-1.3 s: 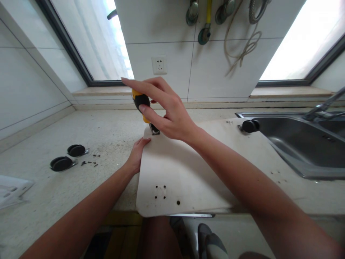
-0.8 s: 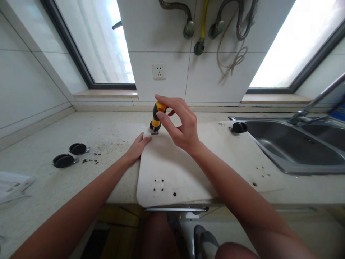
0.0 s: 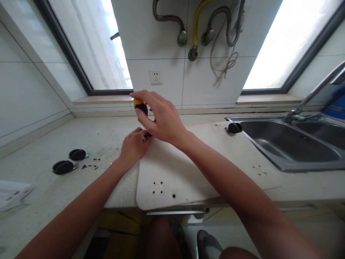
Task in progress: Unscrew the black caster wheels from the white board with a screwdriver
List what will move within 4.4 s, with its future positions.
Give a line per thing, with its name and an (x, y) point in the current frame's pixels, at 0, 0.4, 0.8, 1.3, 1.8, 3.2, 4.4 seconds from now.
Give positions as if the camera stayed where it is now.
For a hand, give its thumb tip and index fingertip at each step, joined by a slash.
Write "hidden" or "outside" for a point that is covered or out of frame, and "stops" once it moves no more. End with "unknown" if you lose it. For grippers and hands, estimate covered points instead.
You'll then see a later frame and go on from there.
yellow and black screwdriver: (142, 112) (140, 111) (147, 116) (148, 115) (146, 116) (144, 117) (140, 114)
right hand: (140, 109)/(130, 99) (129, 105)/(129, 103) (127, 102)/(139, 105) (140, 102)/(138, 103) (136, 104)/(135, 104) (128, 103)/(132, 103) (127, 109)/(134, 107)

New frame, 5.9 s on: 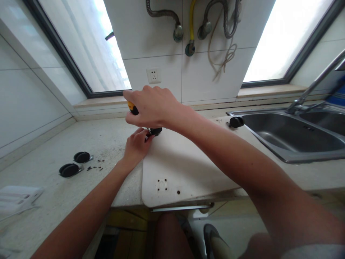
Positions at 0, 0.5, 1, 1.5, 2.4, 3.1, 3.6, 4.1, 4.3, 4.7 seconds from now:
yellow and black screwdriver: (135, 111) (131, 115) (132, 112) (128, 110) (179, 112) (178, 113) (180, 112) stops
left hand: (151, 135)/(150, 137) (151, 134)/(149, 133) (151, 135)/(150, 136) (148, 133)/(147, 136) (106, 153)/(105, 154) (105, 154)/(102, 157) (164, 128)/(158, 121) (154, 135)/(150, 126) stops
right hand: (132, 114)/(132, 108) (132, 115)/(120, 103) (128, 109)/(130, 105) (129, 111)/(123, 105) (185, 107)/(187, 109) (185, 108)/(188, 109) (187, 107)/(190, 109) stops

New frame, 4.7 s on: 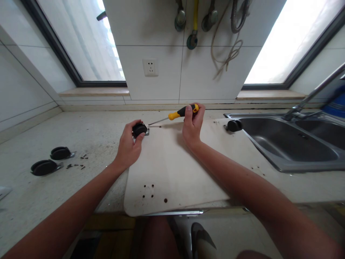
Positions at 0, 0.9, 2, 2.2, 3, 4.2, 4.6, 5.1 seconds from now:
yellow and black screwdriver: (177, 111) (178, 115) (143, 108) (143, 107) (139, 104) (146, 90) (141, 87) (120, 98)
black caster wheel: (139, 129) (140, 129) (140, 130) (139, 129) (139, 129) (142, 130) (148, 128) (149, 126)
left hand: (143, 132)/(140, 121) (143, 133)/(140, 121) (142, 133)/(140, 121) (142, 133)/(140, 121) (142, 133)/(140, 121) (147, 134)/(142, 122) (157, 142)/(147, 123) (161, 151)/(157, 130)

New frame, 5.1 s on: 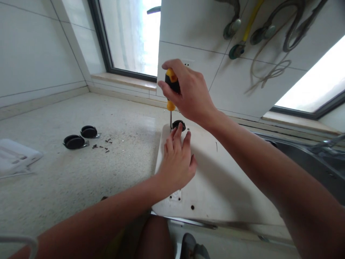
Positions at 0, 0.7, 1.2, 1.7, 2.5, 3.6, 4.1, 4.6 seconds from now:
yellow and black screwdriver: (171, 94) (170, 96) (171, 96) (170, 97) (171, 96) (178, 102) (179, 104) (178, 108)
left hand: (188, 155)/(190, 133) (189, 156)/(190, 134) (189, 156)/(190, 134) (188, 156)/(190, 134) (189, 156)/(190, 134) (186, 154)/(189, 134) (176, 136)/(177, 131) (179, 134)/(169, 124)
right hand: (161, 82)/(162, 75) (159, 84)/(159, 75) (161, 84)/(160, 76) (160, 85)/(158, 77) (160, 84)/(159, 76) (173, 74)/(178, 85) (177, 80)/(174, 83) unknown

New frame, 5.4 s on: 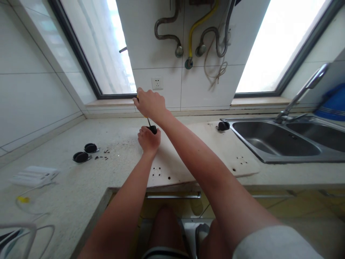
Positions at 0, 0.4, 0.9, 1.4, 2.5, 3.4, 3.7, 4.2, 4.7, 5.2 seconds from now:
yellow and black screwdriver: (148, 119) (148, 119) (148, 120) (148, 120) (136, 101) (140, 106) (139, 106) (143, 102) (150, 101) (168, 107)
right hand: (135, 99)/(139, 96) (138, 100)/(138, 96) (135, 98)/(135, 95) (134, 100)/(133, 93) (132, 98)/(130, 93) (134, 99)/(133, 95) (132, 99)/(133, 97) (135, 97)/(140, 93) (144, 92)/(146, 88) (167, 99)/(169, 94)

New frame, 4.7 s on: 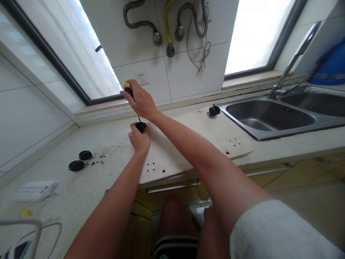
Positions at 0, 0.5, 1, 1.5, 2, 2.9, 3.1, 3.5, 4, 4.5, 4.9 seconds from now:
yellow and black screwdriver: (132, 97) (152, 100) (159, 103) (164, 103) (158, 103) (153, 104) (152, 104) (145, 105) (143, 106) stops
right hand: (122, 89)/(124, 84) (148, 92)/(151, 86) (158, 95)/(161, 91) (165, 94)/(169, 93) (156, 97)/(160, 89) (151, 97)/(149, 83) (149, 97)/(148, 85) (140, 96)/(136, 87) (134, 98)/(137, 99) (140, 101)/(135, 96) (136, 100)/(136, 99)

